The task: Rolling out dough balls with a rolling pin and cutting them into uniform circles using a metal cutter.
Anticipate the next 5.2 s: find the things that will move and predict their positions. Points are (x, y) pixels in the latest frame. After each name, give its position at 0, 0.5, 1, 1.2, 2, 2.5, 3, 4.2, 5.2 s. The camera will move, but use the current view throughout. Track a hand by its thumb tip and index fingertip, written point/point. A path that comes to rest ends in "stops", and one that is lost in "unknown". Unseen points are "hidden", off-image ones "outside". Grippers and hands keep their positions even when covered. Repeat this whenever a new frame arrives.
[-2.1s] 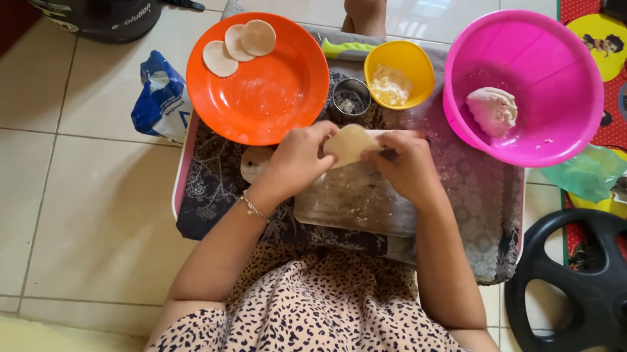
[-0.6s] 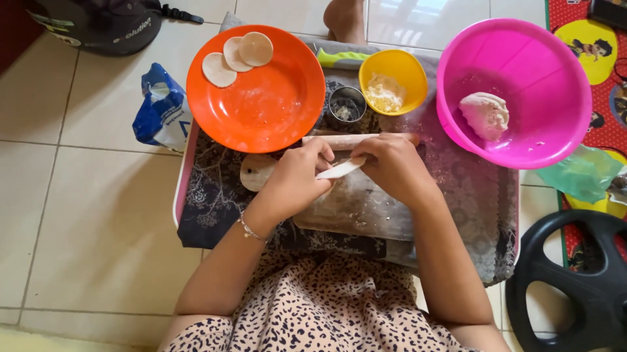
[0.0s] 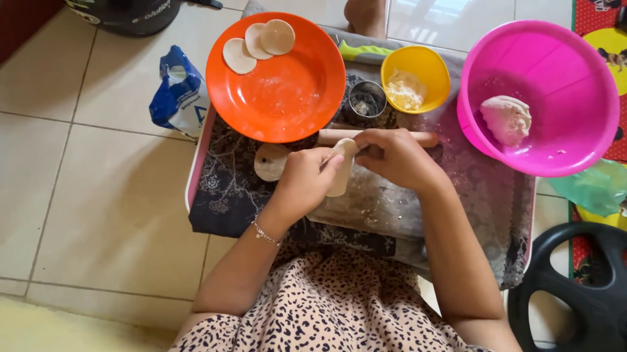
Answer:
flattened dough sheet: (342, 166) (338, 166) (337, 167) (338, 167) (366, 183) (369, 184) (372, 187) (365, 181) (368, 171)
left hand: (341, 157)/(343, 157) (331, 159)/(336, 160) (336, 159)/(338, 163) (335, 157)/(338, 162) (358, 166)/(362, 165) (363, 168)/(369, 170) (363, 171)/(372, 170) (353, 167)/(357, 146) (372, 188)/(383, 166)
right hand: (364, 165)/(357, 150) (358, 170)/(349, 149) (357, 172)/(349, 148) (357, 174)/(352, 151) (401, 186)/(397, 168) (397, 190)/(399, 169) (398, 185)/(397, 180) (399, 182)/(397, 167) (392, 197)/(389, 173)

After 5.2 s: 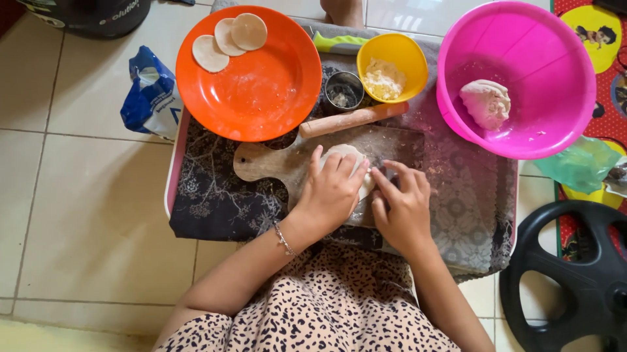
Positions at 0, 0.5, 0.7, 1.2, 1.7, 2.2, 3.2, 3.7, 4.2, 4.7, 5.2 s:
flattened dough sheet: (351, 168) (349, 165) (356, 175) (355, 168) (345, 166) (340, 171) (349, 175) (347, 177) (351, 186) (351, 182) (362, 192)
left hand: (356, 186)/(365, 162) (351, 183)/(365, 159) (351, 184)/(364, 163) (357, 191)/(366, 162) (374, 201)/(368, 172) (379, 202)/(371, 163) (379, 210)/(361, 153) (355, 201)/(339, 153) (346, 175)/(342, 146) (338, 159)/(337, 156) (356, 181)/(356, 174)
right hand: (376, 193)/(371, 170) (366, 193)/(366, 169) (384, 191)/(374, 166) (418, 183)/(403, 157) (420, 188)/(406, 164) (425, 187)/(411, 167) (417, 185)/(403, 168) (334, 218)/(362, 166) (361, 194)/(377, 159) (363, 166)/(362, 141) (368, 186)/(359, 175)

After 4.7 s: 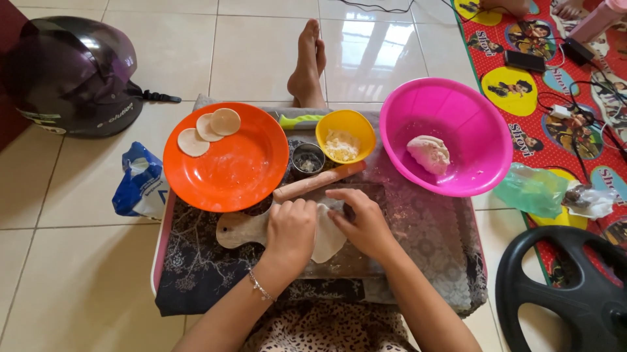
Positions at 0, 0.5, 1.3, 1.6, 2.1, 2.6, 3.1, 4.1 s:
wooden rolling pin: (319, 180) (319, 180) (319, 180) (319, 180) (319, 180) (319, 180) (324, 181) (325, 231)
left hand: (312, 214)/(310, 211) (326, 230)/(325, 224) (314, 244)/(304, 241) (313, 235)/(309, 236) (316, 231)/(314, 211) (307, 220)/(308, 201) (294, 194)/(296, 182) (290, 247)/(296, 220)
right hand: (333, 217)/(328, 196) (338, 234)/(329, 225) (340, 230)/(340, 223) (340, 228)/(338, 225) (349, 225)/(349, 217) (356, 221)/(358, 215) (363, 215)/(362, 208) (358, 238)/(355, 212)

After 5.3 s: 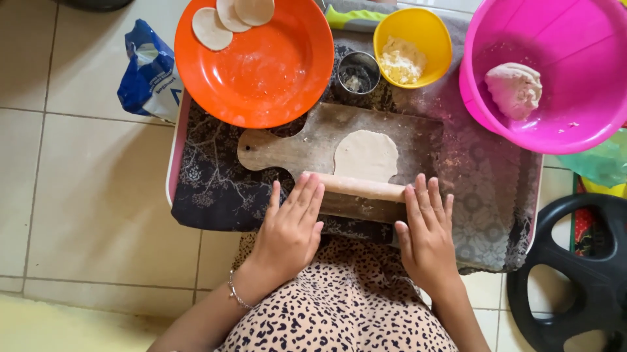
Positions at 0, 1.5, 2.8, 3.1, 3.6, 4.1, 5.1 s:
wooden rolling pin: (361, 188) (364, 153) (368, 174) (365, 150) (367, 136) (395, 150) (464, 159)
left hand: (322, 224)/(321, 185) (341, 161)/(331, 111) (343, 213)/(326, 155) (354, 197)/(330, 113) (363, 171)/(331, 81) (351, 166)/(346, 134) (402, 105)/(410, 84)
right hand: (398, 221)/(409, 186) (397, 144)/(414, 106) (387, 189)/(416, 143) (391, 144)/(432, 99) (406, 114)/(437, 73) (411, 172)/(415, 151) (441, 169)/(455, 155)

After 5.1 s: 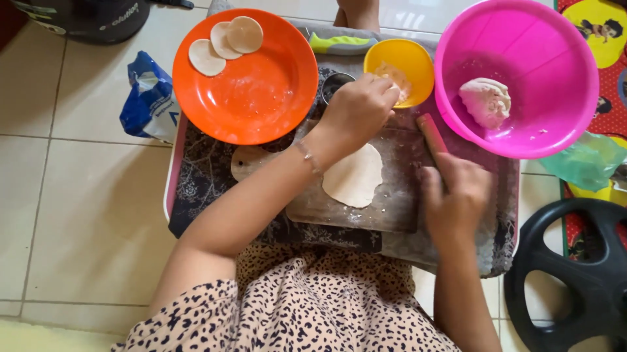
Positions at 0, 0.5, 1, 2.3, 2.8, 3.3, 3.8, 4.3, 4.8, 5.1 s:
flattened dough sheet: (353, 175) (353, 175) (355, 176) (347, 174) (353, 174) (354, 165) (345, 162) (324, 162) stops
round metal cutter: (337, 89) (337, 89) (337, 89) (337, 89) (337, 89) (337, 89) (337, 89) (337, 89) (340, 89) (342, 157)
left hand: (387, 114)/(392, 94) (347, 159)/(350, 137) (347, 148)/(345, 143) (336, 174)/(335, 167) (336, 183)/(333, 181) (343, 168)/(350, 144) (333, 162)/(333, 140) (324, 143)/(318, 118) (335, 107)/(326, 103) (326, 173)/(319, 171)
right hand: (426, 172)/(438, 158) (361, 162)/(369, 140) (368, 158)/(372, 148) (372, 181)/(384, 179) (379, 187)/(379, 174) (388, 150)/(389, 146) (378, 164)/(382, 158) (377, 173)/(382, 159) (398, 162)/(399, 153) (362, 194)/(369, 144)

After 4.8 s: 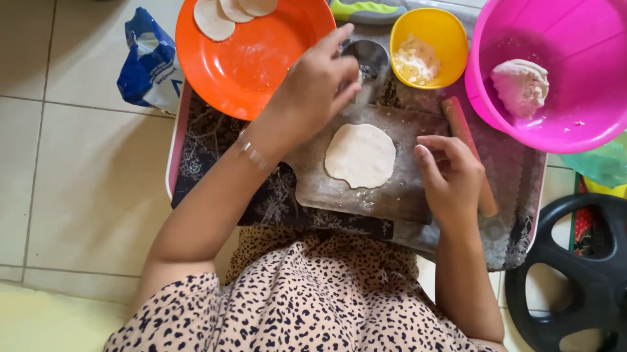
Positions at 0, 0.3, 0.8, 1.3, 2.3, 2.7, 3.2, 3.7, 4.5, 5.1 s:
flattened dough sheet: (361, 155) (361, 155) (361, 155) (361, 155) (361, 155) (361, 155) (361, 155) (361, 155) (355, 169) (387, 179)
round metal cutter: (365, 66) (360, 145) (357, 144) (354, 144) (350, 145) (350, 145) (381, 140) (429, 150) (436, 143) (436, 143)
left hand: (354, 86)/(345, 81) (341, 161)/(333, 159) (339, 160)/(348, 132) (320, 130)/(331, 112) (279, 126)/(293, 124) (280, 129)/(295, 129) (337, 153)/(333, 130) (348, 140)/(344, 125) (351, 149)/(357, 129) (344, 149)/(350, 122)
right hand: (419, 151)/(421, 142) (375, 183)/(389, 130) (356, 168)/(373, 123) (349, 153)/(353, 104) (332, 140)/(334, 141) (332, 140)/(334, 142) (379, 119)/(373, 114) (404, 141)/(414, 127) (382, 156)/(382, 156) (417, 159)/(411, 151)

